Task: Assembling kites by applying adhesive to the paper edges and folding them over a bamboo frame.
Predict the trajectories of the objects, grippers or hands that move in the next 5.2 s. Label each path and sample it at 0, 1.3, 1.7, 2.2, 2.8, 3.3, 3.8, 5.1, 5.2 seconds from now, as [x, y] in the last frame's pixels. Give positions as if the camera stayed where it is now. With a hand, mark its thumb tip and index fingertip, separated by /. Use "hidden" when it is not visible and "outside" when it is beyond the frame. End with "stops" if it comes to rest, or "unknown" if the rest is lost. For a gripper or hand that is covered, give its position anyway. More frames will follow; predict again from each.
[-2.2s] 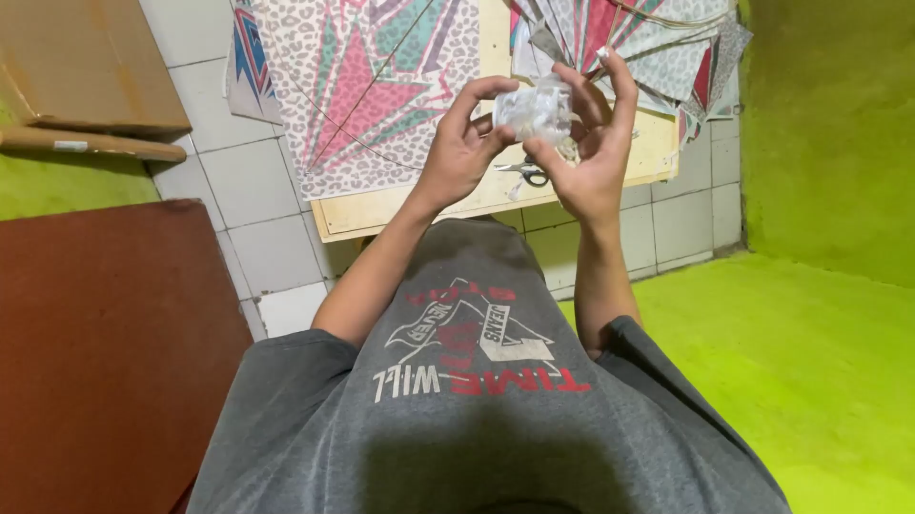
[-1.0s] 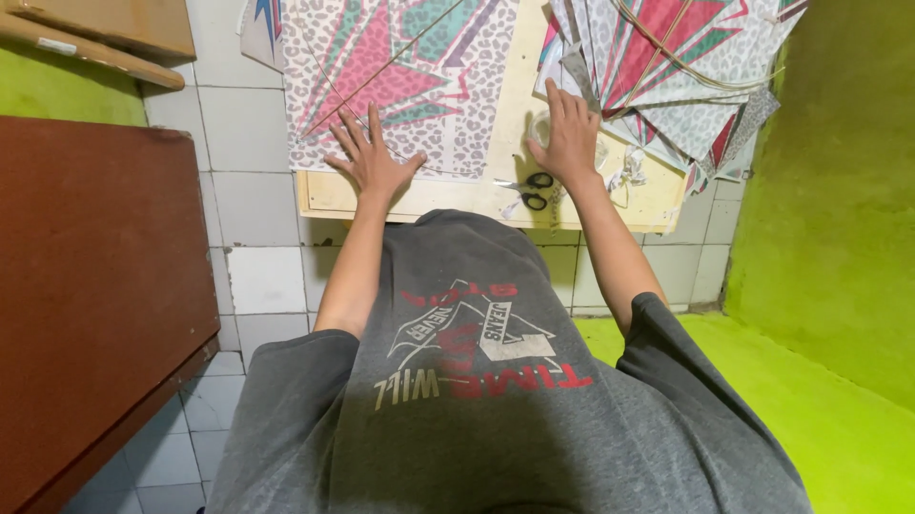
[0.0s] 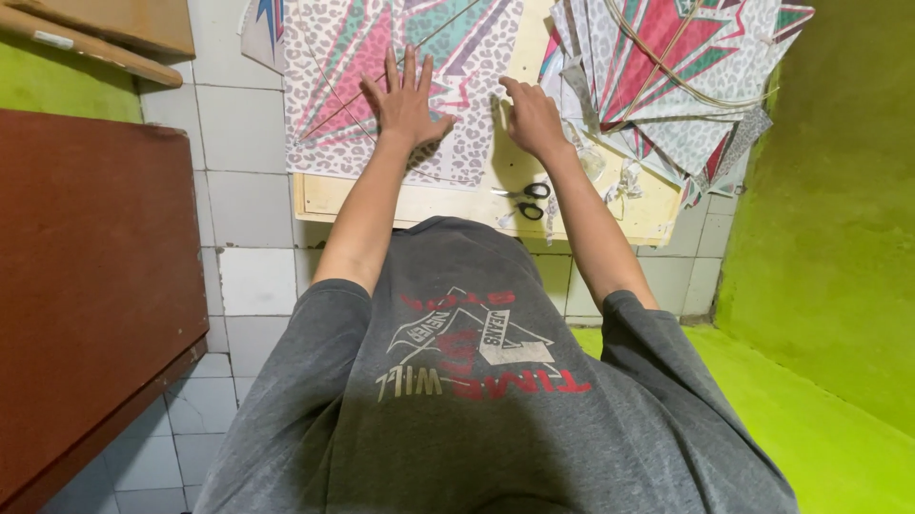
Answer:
left hand: [460, 115]/[427, 53] [467, 139]/[440, 56] stops
right hand: [509, 105]/[500, 80] [519, 120]/[488, 102] [518, 125]/[487, 110] [524, 122]/[490, 112] [521, 120]/[489, 112] [528, 117]/[488, 109] [543, 83]/[503, 58] [530, 56]/[503, 52] [531, 62]/[501, 55]

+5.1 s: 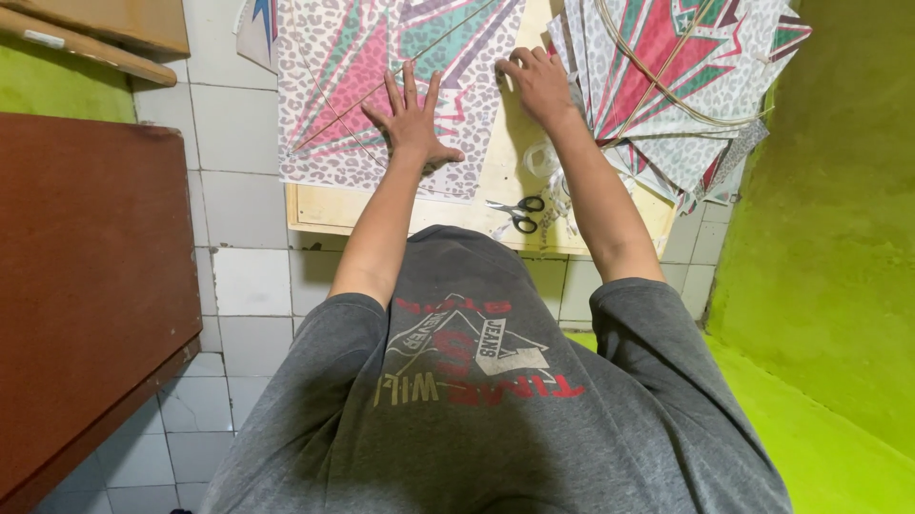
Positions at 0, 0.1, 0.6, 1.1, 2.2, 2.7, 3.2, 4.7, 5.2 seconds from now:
right hand: [524, 73]/[497, 68] [525, 78]/[495, 71] [530, 74]/[495, 64] [530, 76]/[496, 66] [543, 38]/outside [540, 28]/outside [534, 26]/outside [540, 35]/[511, 9] [544, 21]/outside

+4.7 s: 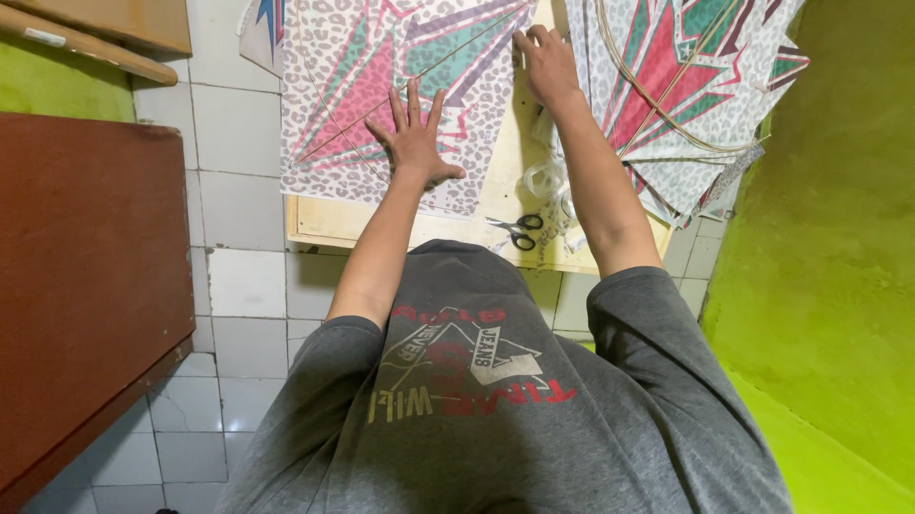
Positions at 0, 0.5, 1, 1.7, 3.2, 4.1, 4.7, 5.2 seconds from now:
left hand: [466, 173]/[439, 89] [466, 172]/[439, 88] [465, 171]/[438, 87] [464, 172]/[439, 88] [465, 173]/[439, 89] [447, 208]/[429, 147] stops
right hand: [543, 59]/[516, 32] [547, 45]/[527, 7] [537, 43]/[524, 2] [538, 34]/[526, 1] [551, 49]/[540, 2] [467, 216]/[467, 181] [461, 224]/[459, 189] [462, 225]/[461, 194]

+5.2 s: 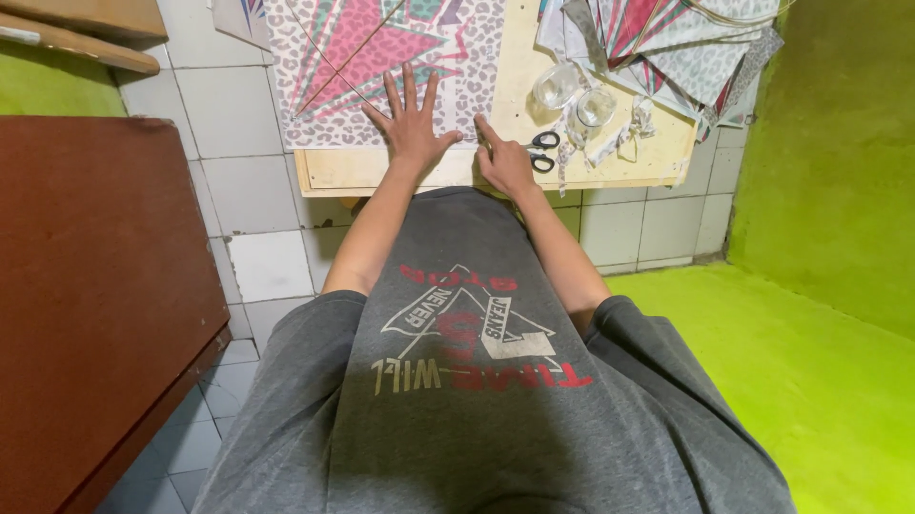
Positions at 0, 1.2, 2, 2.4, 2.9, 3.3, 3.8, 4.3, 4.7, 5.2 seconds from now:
leopard-print paper kite with bamboo frame: [386, 37] [386, 37] [386, 37] [386, 37] [386, 37] [386, 37] [386, 37] [397, 20] [395, 27] [388, 37]
left hand: [462, 132]/[432, 70] [461, 131]/[433, 71] [462, 133]/[432, 72] [463, 133]/[433, 74] [464, 132]/[434, 73] [455, 116]/[428, 70] [277, 101]/[256, 106] [281, 87]/[278, 84] [278, 106]/[286, 105] [291, 136]/[298, 136]
right hand: [482, 146]/[476, 114] [483, 142]/[480, 114] [482, 146]/[476, 113] [488, 145]/[477, 120] [490, 151]/[481, 126] [517, 153]/[514, 118] [499, 158]/[499, 124] [401, 125]/[379, 96] [371, 95]/[353, 80] [367, 103]/[353, 94]

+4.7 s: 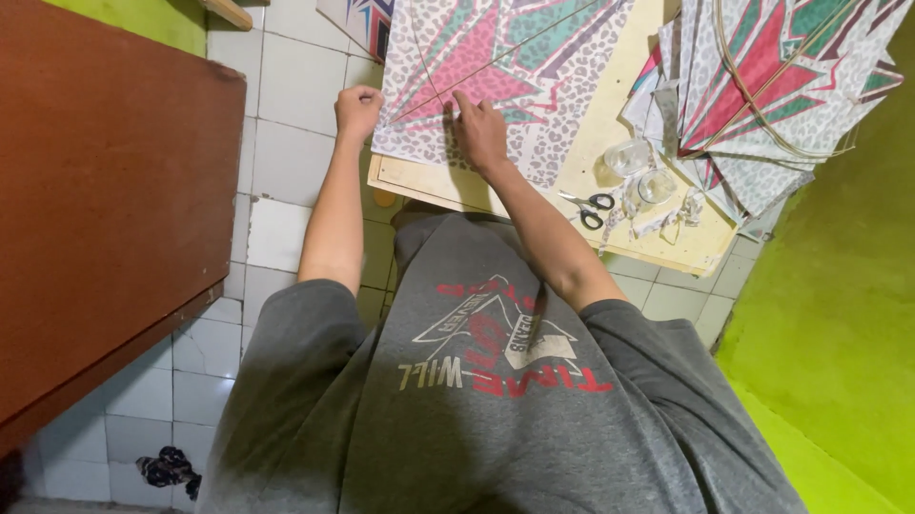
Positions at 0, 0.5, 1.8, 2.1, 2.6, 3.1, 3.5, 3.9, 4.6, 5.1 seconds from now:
leopard-print paper kite with bamboo frame: [495, 60] [483, 67] [509, 77] [509, 71] [503, 73] [490, 88] [492, 95] [497, 93] [498, 85] [489, 87]
left hand: [378, 97]/[385, 98] [378, 127]/[383, 128] [363, 67]/[364, 71] [382, 51]/[365, 46] [381, 110]/[361, 98] [390, 169]/[366, 162] [396, 179]/[374, 172] [394, 187]/[377, 181] [466, 2]/outside outside
right hand: [464, 113]/[454, 95] [458, 119]/[449, 107] [535, 137]/[521, 108] [533, 138]/[519, 107] [550, 130]/[525, 97] [542, 121]/[527, 92] [544, 122]/[529, 98] [550, 124]/[533, 102] outside outside

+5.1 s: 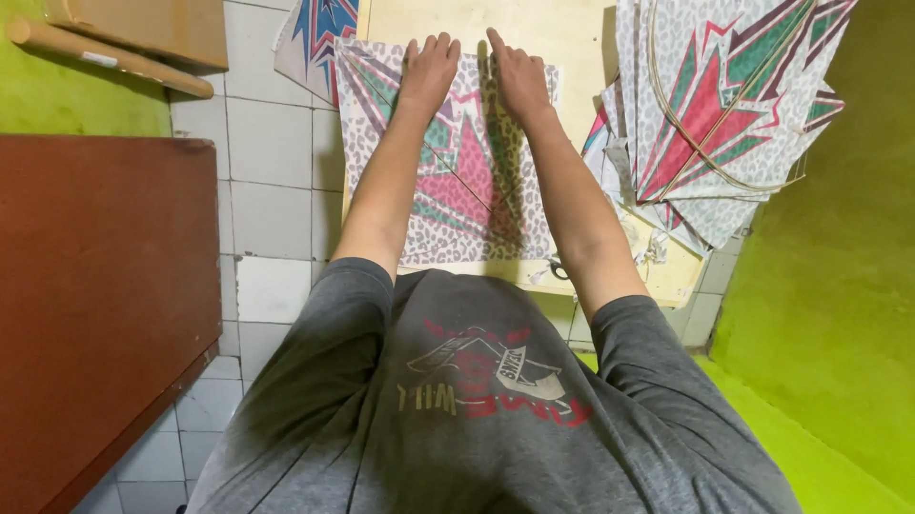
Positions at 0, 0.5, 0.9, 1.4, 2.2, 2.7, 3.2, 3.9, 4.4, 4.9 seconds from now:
left hand: [433, 75]/[454, 45] [442, 74]/[458, 58] [446, 82]/[468, 57] [446, 90]/[465, 64] [445, 88]/[461, 57] [446, 95]/[460, 64] [448, 96]/[461, 62] [443, 111]/[461, 61] [440, 117]/[461, 65] [441, 125]/[459, 67]
right hand: [515, 75]/[492, 30] [514, 69]/[490, 27] [523, 70]/[509, 29] [554, 83]/[535, 48] [556, 69]/[541, 29] [551, 85]/[537, 44] [511, 54]/[516, 81] [535, 99]/[512, 62] [538, 101]/[527, 66] [536, 106]/[540, 72]

